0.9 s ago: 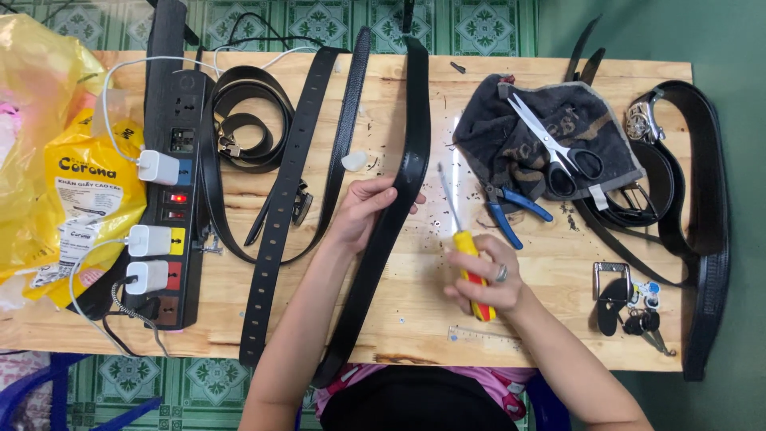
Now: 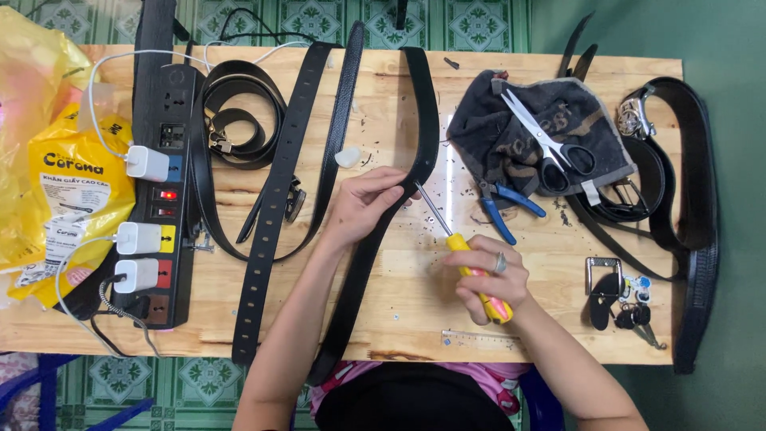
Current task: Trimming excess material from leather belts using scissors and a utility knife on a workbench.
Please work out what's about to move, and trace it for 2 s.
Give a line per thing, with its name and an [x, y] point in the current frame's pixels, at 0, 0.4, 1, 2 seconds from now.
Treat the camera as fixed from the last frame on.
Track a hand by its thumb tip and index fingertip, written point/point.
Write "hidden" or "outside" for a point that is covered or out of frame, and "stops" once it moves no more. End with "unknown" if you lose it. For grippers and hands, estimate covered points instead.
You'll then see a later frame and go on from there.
black leather belt strap: [394, 206] [392, 207] [391, 211] [407, 222]
yellow and red screwdriver: [464, 253] [470, 240] [453, 241] [444, 225]
left hand: [405, 190]/[413, 176] [407, 186]/[415, 171] [401, 187]/[414, 172] [419, 209]/[435, 175]
right hand: [458, 292]/[458, 290] [463, 258]/[464, 268] [438, 261]/[445, 269] [430, 239]/[437, 246]

